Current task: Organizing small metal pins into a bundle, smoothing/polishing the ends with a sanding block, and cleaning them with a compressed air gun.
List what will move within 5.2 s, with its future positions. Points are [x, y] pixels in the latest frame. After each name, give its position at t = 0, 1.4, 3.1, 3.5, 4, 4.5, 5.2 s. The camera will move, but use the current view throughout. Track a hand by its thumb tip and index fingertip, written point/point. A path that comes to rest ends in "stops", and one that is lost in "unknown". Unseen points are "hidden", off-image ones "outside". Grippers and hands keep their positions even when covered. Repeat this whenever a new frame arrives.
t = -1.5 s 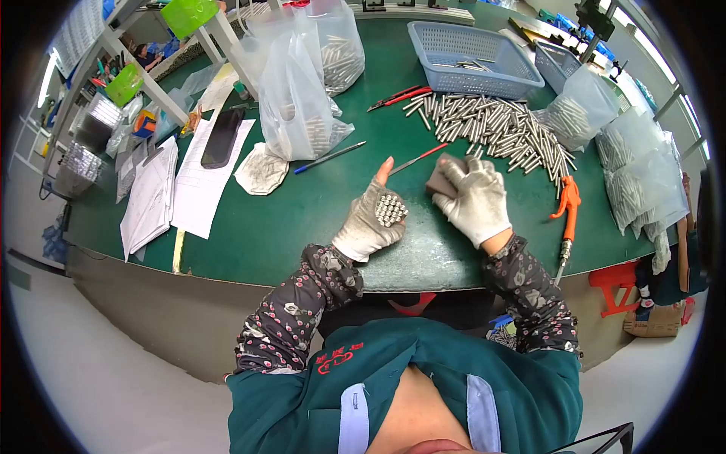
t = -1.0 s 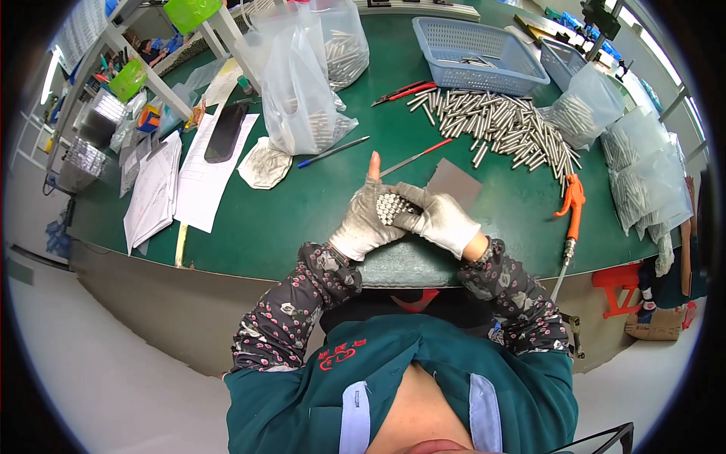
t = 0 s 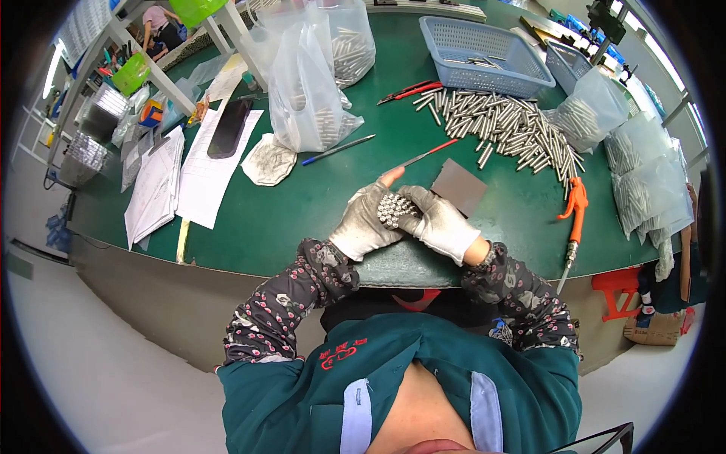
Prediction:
left hand: [406, 232]/[402, 173] [400, 227]/[397, 173] [402, 228]/[396, 173] [399, 231]/[399, 174] [399, 232]/[395, 177] [400, 225]/[395, 187] [396, 227]/[398, 178]
right hand: [394, 219]/[398, 195] [402, 194]/[401, 187] [391, 194]/[394, 186] [491, 53]/[488, 50] [407, 167]/[404, 158] [396, 199]/[395, 191] [459, 62]/[457, 59]

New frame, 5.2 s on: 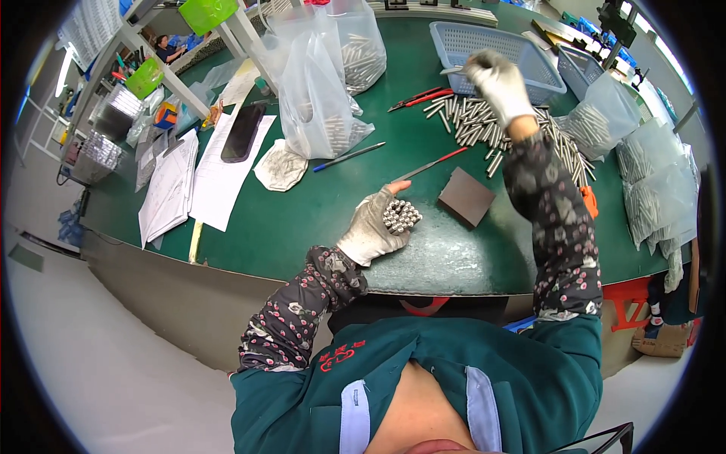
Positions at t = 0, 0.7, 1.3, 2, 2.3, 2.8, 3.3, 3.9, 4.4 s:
left hand: [405, 234]/[408, 184] [405, 233]/[408, 184] [412, 236]/[408, 197] [407, 233]/[403, 202] [406, 233]/[400, 201] [407, 230]/[401, 199] [407, 231]/[403, 205] [405, 235]/[402, 206] [408, 232]/[403, 198]
right hand: [470, 68]/[468, 65] [425, 228]/[423, 200] [407, 220]/[408, 200] [407, 218]/[407, 205] [407, 218]/[406, 206] [409, 200]/[415, 205] [472, 97]/[470, 103] [481, 90]/[479, 89] [398, 200]/[410, 198]

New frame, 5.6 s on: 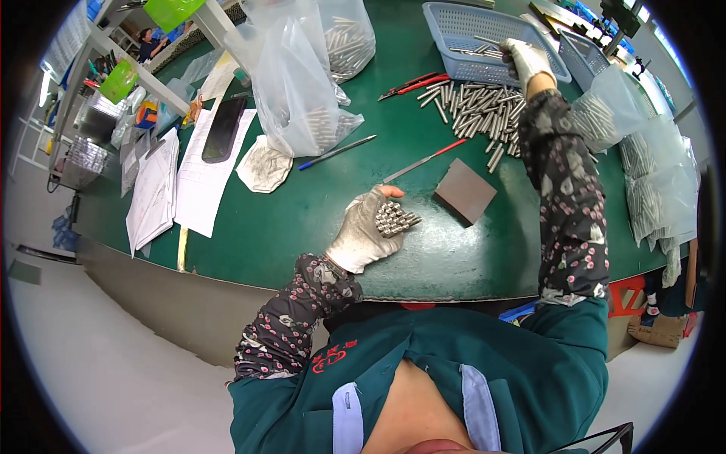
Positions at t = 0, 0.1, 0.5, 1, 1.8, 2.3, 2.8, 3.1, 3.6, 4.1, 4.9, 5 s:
bundle of metal pins: [394, 219] [393, 217] [387, 213] [383, 207] [380, 208] [377, 206] [378, 206] [379, 209] [379, 205] [382, 207] [374, 211] [374, 211]
left hand: [398, 235]/[397, 200] [399, 235]/[398, 198] [396, 232]/[394, 196] [397, 235]/[390, 199] [395, 239]/[389, 197] [396, 238]/[387, 187] [397, 237]/[388, 187] [396, 238]/[386, 196] [396, 233]/[385, 192] [400, 229]/[388, 194] [401, 216]/[392, 180] [401, 215]/[389, 179]
right hand: [496, 43]/[495, 51] [502, 46]/[501, 55] [423, 213]/[421, 189] [392, 221]/[398, 193] [390, 219]/[393, 195] [388, 216]/[391, 192] [389, 217]/[392, 190] [389, 220]/[392, 195] [389, 216]/[393, 192] [395, 221]/[400, 196] [380, 210]/[380, 202] [380, 208]/[382, 200]

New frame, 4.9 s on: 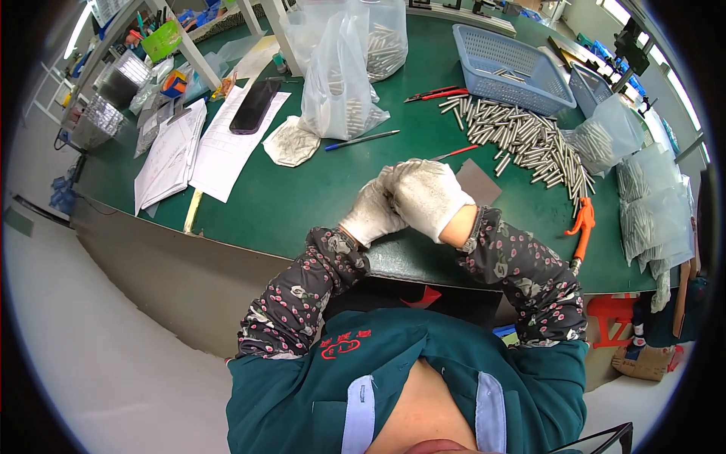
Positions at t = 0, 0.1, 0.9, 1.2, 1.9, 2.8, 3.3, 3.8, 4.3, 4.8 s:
bundle of metal pins: [391, 199] [392, 199] [398, 199] [406, 200] [398, 202] [395, 197] [400, 197] [399, 196] [400, 199] [403, 201]
thin metal file with red handle: [450, 154] [450, 154] [450, 154] [450, 154] [450, 154] [450, 154] [427, 159] [421, 190] [423, 183] [422, 164]
left hand: [415, 207]/[412, 172] [415, 206]/[410, 171] [412, 213]/[402, 174] [412, 214]/[404, 176] [403, 225]/[402, 195] [412, 225]/[403, 161] [408, 220]/[407, 168] [412, 219]/[409, 176] [411, 222]/[409, 178] [409, 223]/[400, 156]
right hand: [400, 195]/[401, 188] [400, 193]/[403, 186] [397, 190]/[404, 181] [413, 176]/[412, 168] [516, 68]/[514, 64] [404, 206]/[405, 179] [438, 156]/[433, 146] [424, 190]/[427, 184] [433, 179]/[434, 175] [428, 168]/[434, 163]

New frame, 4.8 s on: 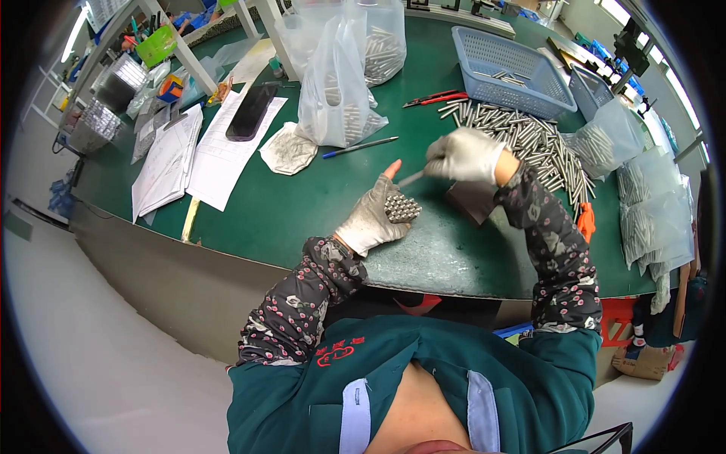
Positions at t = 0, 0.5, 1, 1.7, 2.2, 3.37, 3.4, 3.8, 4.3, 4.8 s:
thin metal file with red handle: [420, 175] [417, 165] [413, 173] [410, 195] [412, 200] [442, 185] [432, 197] [449, 189] [446, 192] [432, 201]
left hand: [407, 231]/[398, 163] [407, 231]/[395, 162] [410, 232]/[401, 170] [410, 228]/[404, 170] [412, 227]/[407, 171] [408, 233]/[411, 178] [407, 233]/[411, 178] [405, 234]/[413, 183] [405, 235]/[407, 205] [406, 236]/[407, 206]
right hand: [426, 175]/[432, 170] [423, 168]/[427, 161] [419, 176]/[422, 169] [421, 191]/[425, 183] [425, 189]/[431, 182] [445, 182]/[452, 175] [441, 192]/[448, 184] [447, 190]/[452, 181] [447, 191]/[449, 187] [436, 196]/[442, 190]

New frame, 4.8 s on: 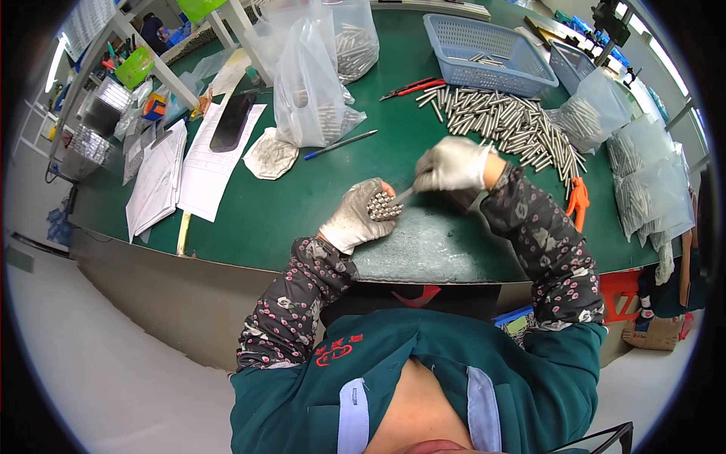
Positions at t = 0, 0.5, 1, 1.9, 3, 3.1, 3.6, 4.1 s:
thin metal file with red handle: [410, 192] [414, 187] [421, 202] [421, 210] [412, 173] [401, 181] stops
left hand: [394, 230]/[392, 200] [396, 226]/[391, 199] [391, 233]/[391, 202] [391, 238]/[390, 208] [392, 236]/[390, 170] [391, 235]/[388, 170] [393, 233]/[384, 163] [394, 233]/[381, 159]
right hand: [420, 188]/[426, 181] [424, 180]/[432, 174] [431, 208]/[432, 201] [433, 213]/[433, 205] [412, 173]/[422, 168] [409, 173]/[418, 167] [406, 177]/[420, 175] [405, 180]/[413, 179]

